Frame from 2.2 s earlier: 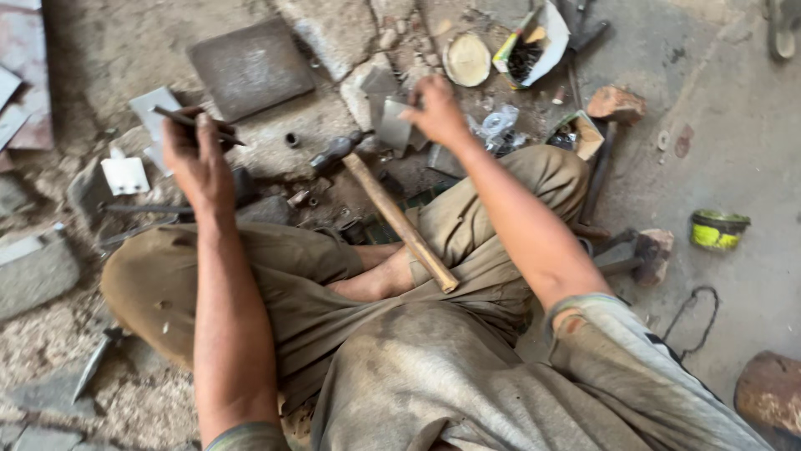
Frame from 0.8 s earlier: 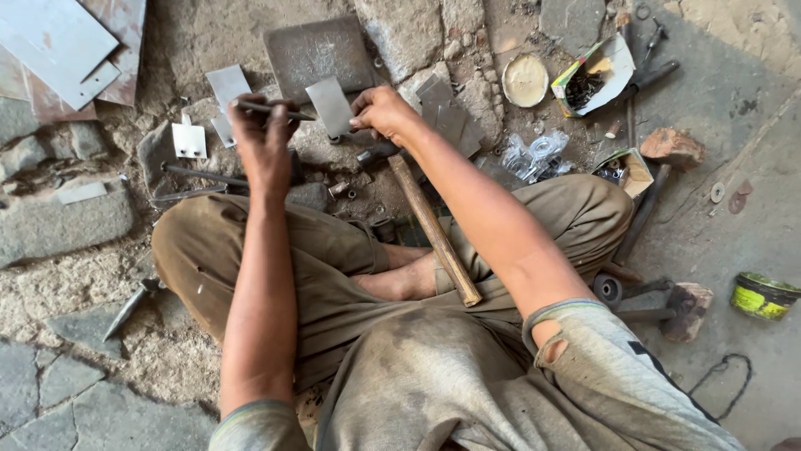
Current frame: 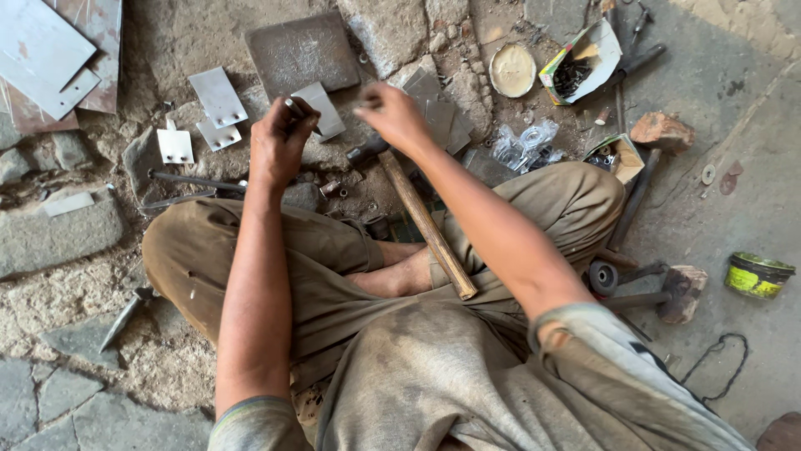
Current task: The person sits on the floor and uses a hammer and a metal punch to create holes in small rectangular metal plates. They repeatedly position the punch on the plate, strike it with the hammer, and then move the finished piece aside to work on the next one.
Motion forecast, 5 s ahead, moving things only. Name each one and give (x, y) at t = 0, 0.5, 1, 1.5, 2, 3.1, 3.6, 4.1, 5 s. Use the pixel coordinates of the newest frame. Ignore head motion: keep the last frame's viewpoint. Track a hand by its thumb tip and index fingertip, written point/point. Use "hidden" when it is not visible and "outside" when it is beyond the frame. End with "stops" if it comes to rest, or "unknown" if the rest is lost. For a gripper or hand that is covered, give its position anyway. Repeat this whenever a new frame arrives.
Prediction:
wooden-handled ball-peen hammer: (413, 207) (434, 143) (411, 151) (428, 173) (425, 217) (425, 217) (425, 217) (491, 127) (411, 156)
steel punch: (302, 116) (317, 111) (318, 116) (292, 110) (234, 94) (300, 115) (305, 109) (316, 114) (316, 118)
left hand: (312, 118)/(304, 115) (327, 120)/(315, 115) (325, 126)/(318, 118) (309, 115)/(304, 107) (250, 97)/(246, 94) (304, 109)/(292, 105) (325, 117)/(311, 108) (331, 122)/(317, 113) (331, 125)/(320, 118)
right hand: (353, 111)/(359, 98) (443, 193)/(451, 189) (430, 187)/(437, 186) (436, 188)/(438, 198) (385, 139)/(387, 132) (326, 121)/(329, 117) (380, 130)/(392, 123) (487, 185)/(477, 172) (426, 184)/(436, 193)

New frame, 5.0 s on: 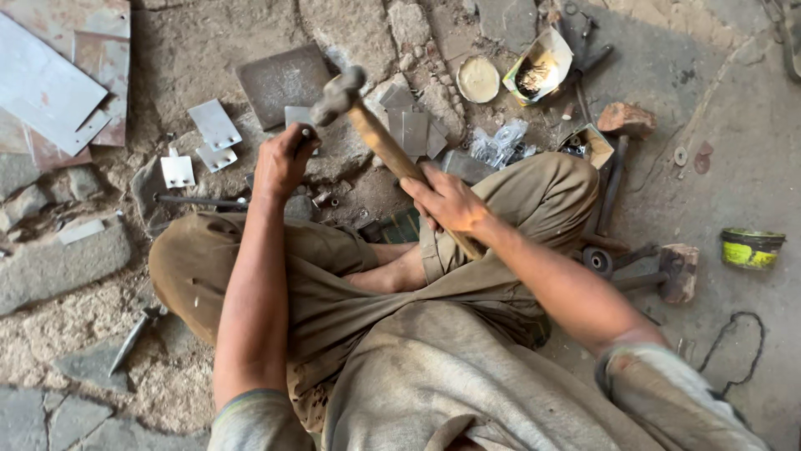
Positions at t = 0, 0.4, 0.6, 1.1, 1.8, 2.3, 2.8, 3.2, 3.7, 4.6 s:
wooden-handled ball-peen hammer: (390, 153) (397, 193) (404, 206) (404, 206) (404, 206) (404, 206) (404, 206) (401, 200) (538, 38) (379, 141)
steel punch: (304, 135) (242, 94) (241, 108) (140, 150) (284, 137) (265, 132) (283, 133) (291, 131) (292, 126) (302, 128)
small rectangular metal plate: (298, 120) (270, 95) (274, 98) (186, 141) stops
small rectangular metal plate: hidden hidden hidden (416, 123) (311, 111) (303, 121) stops
left hand: (318, 140)/(307, 135) (249, 84)/(241, 80) (263, 109)/(234, 103) (169, 150)/(142, 147) (313, 138)/(312, 139) (262, 124)/(257, 123) (287, 124)/(276, 126) (308, 139)/(299, 123) (312, 134)/(301, 132) (317, 132)/(308, 126)
right hand: (409, 181)/(421, 191) (395, 195)/(401, 212) (398, 206)/(417, 192) (404, 140)/(428, 105) (334, 116)/(334, 104) (322, 134)/(319, 130) (319, 139)/(319, 133) (383, 198)/(398, 201) (511, 135)/(494, 132) (397, 167)/(411, 173)

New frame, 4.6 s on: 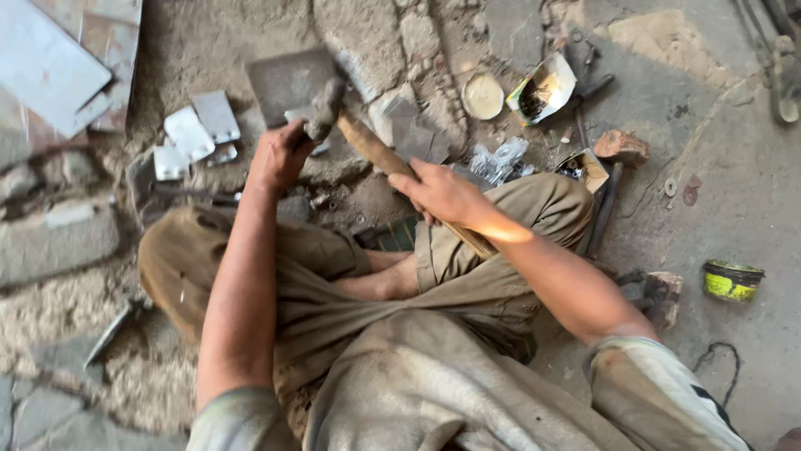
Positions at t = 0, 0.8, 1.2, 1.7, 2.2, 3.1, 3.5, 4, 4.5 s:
wooden-handled ball-peen hammer: (386, 160) (402, 196) (396, 193) (396, 193) (396, 193) (407, 195) (624, 148) (398, 146) (400, 198)
steel punch: (304, 133) (272, 109) (257, 132) (276, 146) (287, 135) (301, 131) (307, 134) (307, 135) (192, 113)
small rectangular metal plate: (304, 125) (282, 106) (282, 113) (299, 135) (299, 135) (290, 126) (290, 126) (290, 126) (197, 101)
left hand: (319, 138)/(311, 132) (285, 109)/(280, 103) (271, 131)/(260, 129) (292, 163)/(284, 150) (289, 127)/(281, 128) (316, 138)/(307, 134) (319, 141)/(308, 136) (318, 139)/(304, 138) (200, 100)/(199, 97)
right hand: (396, 181)/(410, 187) (404, 197)/(405, 217) (319, 128)/(317, 120) (318, 150)/(315, 138) (312, 151)/(311, 141) (395, 213)/(403, 214) (479, 186)/(477, 154) (393, 192)/(407, 188) (397, 214)/(399, 220)

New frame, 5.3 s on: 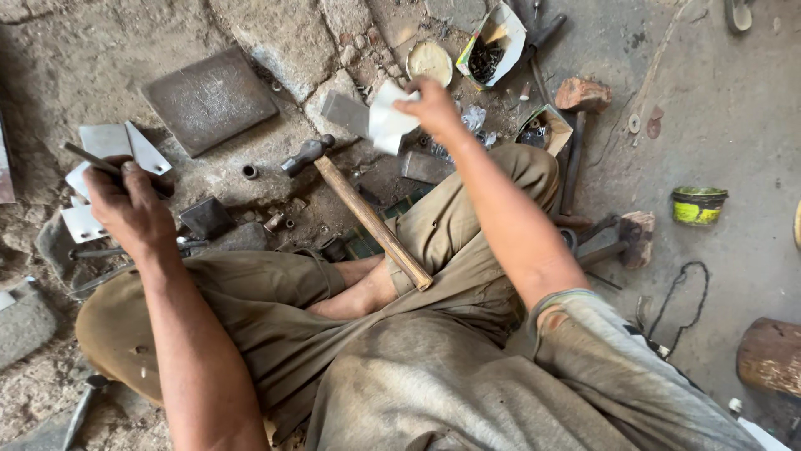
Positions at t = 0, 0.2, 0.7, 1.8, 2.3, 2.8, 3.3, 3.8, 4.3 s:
steel punch: (113, 168) (113, 170) (115, 169) (258, 185) (246, 199) (136, 166) (217, 157) (220, 155) (229, 142)
small rectangular metal plate: hidden (362, 112) (330, 79) (322, 187) (278, 166) (239, 134) (237, 148) stops
angular sheet metal offcut: (393, 115) (381, 78) (330, 2) (334, 12) stops
tapered sheet metal offcut: hidden hidden (331, 46) (320, 79) stops
left hand: (127, 172)/(130, 173) (123, 174)/(124, 169) (124, 170)/(125, 165) (291, 190)/(288, 178) (277, 193)/(270, 190) (135, 171)/(147, 156) (224, 152)/(213, 153) (238, 157)/(231, 152) (248, 140)/(232, 136)
right hand: (391, 104)/(403, 90) (387, 64)/(391, 62) (345, 19)/(358, 1) (348, 168)/(335, 167) (314, 179)/(302, 157) (269, 144)/(263, 133) (264, 157)/(259, 145) (274, 146)/(272, 127) (362, 210)/(370, 215)

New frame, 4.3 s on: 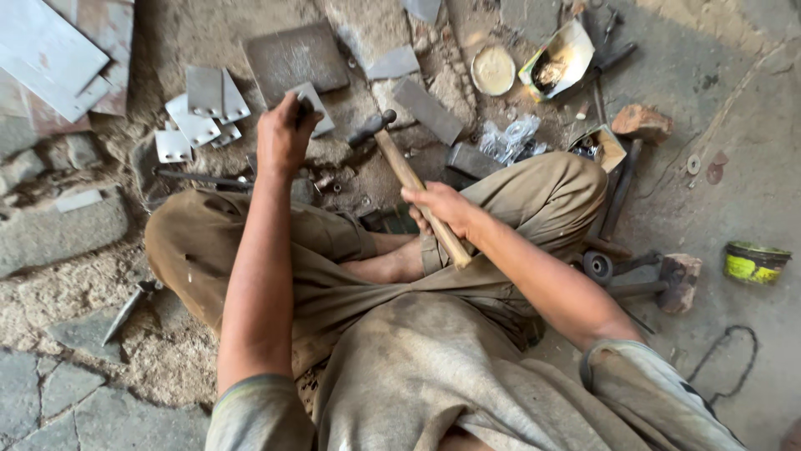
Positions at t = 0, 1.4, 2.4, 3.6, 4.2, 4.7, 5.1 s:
wooden-handled ball-peen hammer: (412, 184) (411, 157) hidden (414, 193) (632, 133) (389, 141) (410, 186)
steel punch: (302, 108) (273, 72) (274, 132) (312, 110) (313, 116) (311, 121) (227, 109)
small rectangular metal plate: (312, 109) (278, 63) (297, 100) (297, 100) (297, 100) (297, 100) (224, 83)
left hand: (318, 109)/(306, 103) (286, 75)/(277, 68) (301, 137)/(294, 134) (323, 116)/(310, 112) (323, 123)/(314, 119) (319, 125)/(313, 119) (244, 106)/(240, 103)
right hand: (405, 193)/(411, 201) (419, 184)/(422, 197) (330, 127)/(328, 120) (394, 142)/(404, 134) (491, 165)/(491, 135) (393, 175)/(411, 170) (409, 200)/(412, 209)

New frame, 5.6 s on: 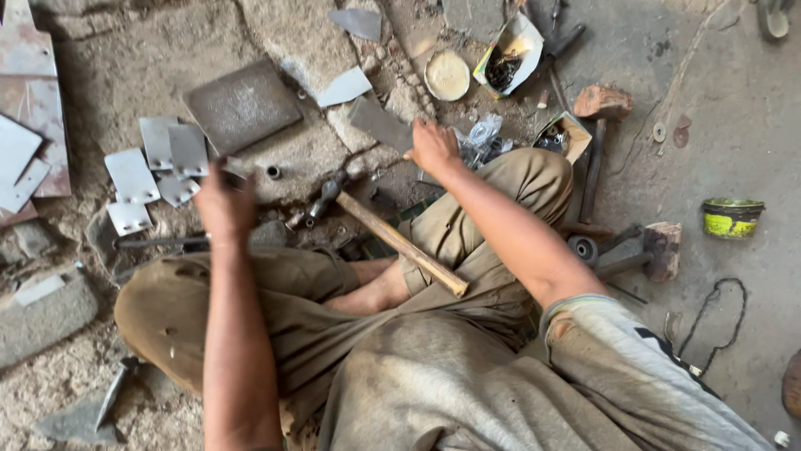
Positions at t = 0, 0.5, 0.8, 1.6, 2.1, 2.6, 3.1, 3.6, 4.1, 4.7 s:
wooden-handled ball-peen hammer: (389, 236) (389, 236) (389, 236) (389, 236) (399, 170) (363, 198) (384, 211) (407, 272) stops
steel punch: (228, 179) (266, 167) (241, 156) (266, 160) (275, 153) (275, 157) (265, 165) (256, 190) (197, 164) (253, 166)
long rectangular metal plate: (382, 125) (401, 83) (289, 107) (258, 137) (258, 137) (258, 137) (258, 137) (312, 161) (293, 115) (287, 135)
left hand: (249, 169)/(231, 162) (281, 169)/(270, 163) (249, 164)/(252, 167) (274, 156)/(261, 153) (289, 160)/(277, 154) (283, 161)/(278, 153) (281, 166)/(273, 159) (265, 199)/(271, 185) (185, 156)/(180, 151) (258, 159)/(253, 158)
right hand: (405, 149)/(418, 113) (417, 118)/(418, 114) (318, 144)/(315, 137) (312, 166)/(315, 155) (414, 206)/(421, 197) (401, 218)/(400, 202) (403, 206)/(403, 210) (348, 139)/(342, 123) (288, 154)/(287, 144) (295, 169)/(298, 160)

